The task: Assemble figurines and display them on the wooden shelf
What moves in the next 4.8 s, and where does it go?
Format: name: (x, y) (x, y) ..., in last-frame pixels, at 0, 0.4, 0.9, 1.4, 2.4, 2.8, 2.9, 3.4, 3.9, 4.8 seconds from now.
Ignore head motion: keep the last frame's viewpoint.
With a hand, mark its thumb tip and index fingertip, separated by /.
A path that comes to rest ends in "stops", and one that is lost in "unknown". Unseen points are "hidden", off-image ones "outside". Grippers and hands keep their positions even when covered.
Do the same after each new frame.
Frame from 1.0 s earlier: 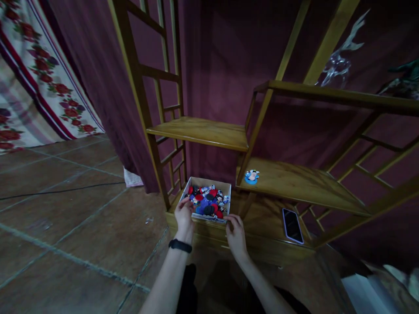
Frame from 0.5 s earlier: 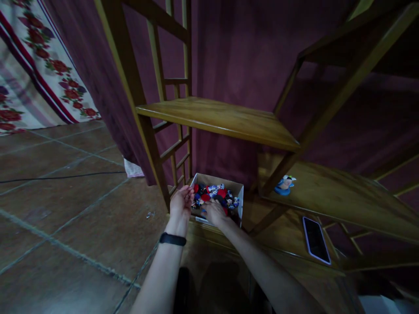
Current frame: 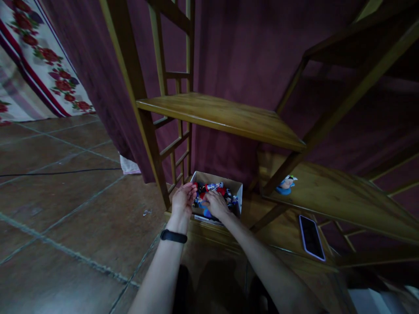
round blue figurine base: (207, 212) (223, 204) (212, 204) (194, 194) (191, 193) (192, 192) (192, 193) (188, 193) (185, 192) (226, 209)
left hand: (193, 188)/(193, 184) (219, 200)/(218, 201) (209, 199)/(211, 199) (188, 193)/(194, 190) (187, 191)/(193, 187) (188, 190)/(194, 186) (188, 191)/(194, 186) (186, 191)/(191, 186) (182, 191)/(187, 186) (222, 203)/(229, 203)
right hand: (204, 203)/(205, 202) (228, 203)/(227, 203) (237, 215)/(233, 213) (230, 204)/(228, 196) (219, 212)/(214, 208) (230, 209)/(226, 208) (228, 213)/(222, 214) (230, 218)/(224, 219) (222, 213)/(217, 204) (246, 232)/(242, 227)

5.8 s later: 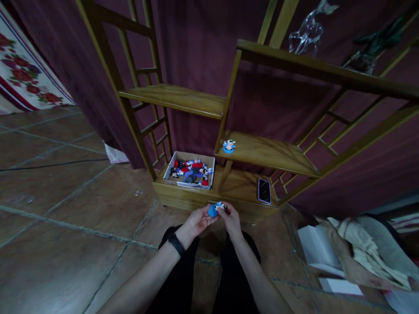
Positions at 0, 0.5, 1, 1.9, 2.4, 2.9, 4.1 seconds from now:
small white and blue cartoon figurine: (220, 205) (217, 210) (216, 210) (213, 213) (215, 209) stops
left hand: (210, 206)/(214, 207) (211, 211)/(214, 211) (209, 208)/(213, 211) (211, 215)/(213, 214) (211, 211)/(211, 212) (211, 212)/(210, 211) (216, 212)/(215, 206)
right hand: (219, 209)/(220, 202) (217, 213)/(217, 206) (216, 214)/(215, 206) (214, 217)/(211, 211) (216, 213)/(216, 209) (216, 212)/(217, 208) (220, 210)/(219, 206)

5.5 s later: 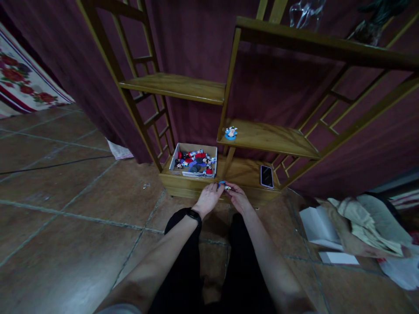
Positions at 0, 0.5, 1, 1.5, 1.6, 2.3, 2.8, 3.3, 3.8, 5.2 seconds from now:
round blue figurine base: (221, 184) (216, 189) (219, 194) (223, 203) stops
small white and blue cartoon figurine: (227, 188) (222, 192) (225, 198) (224, 198) (222, 198) stops
left hand: (220, 193)/(224, 187) (215, 198)/(219, 192) (217, 203)/(222, 197) (224, 203)/(223, 198) (224, 203)/(223, 198) (220, 196)/(220, 197) stops
right hand: (228, 191)/(227, 185) (223, 196)/(223, 190) (226, 203)/(226, 195) (228, 202)/(227, 197) (228, 202)/(226, 197) (226, 198)/(225, 194) stops

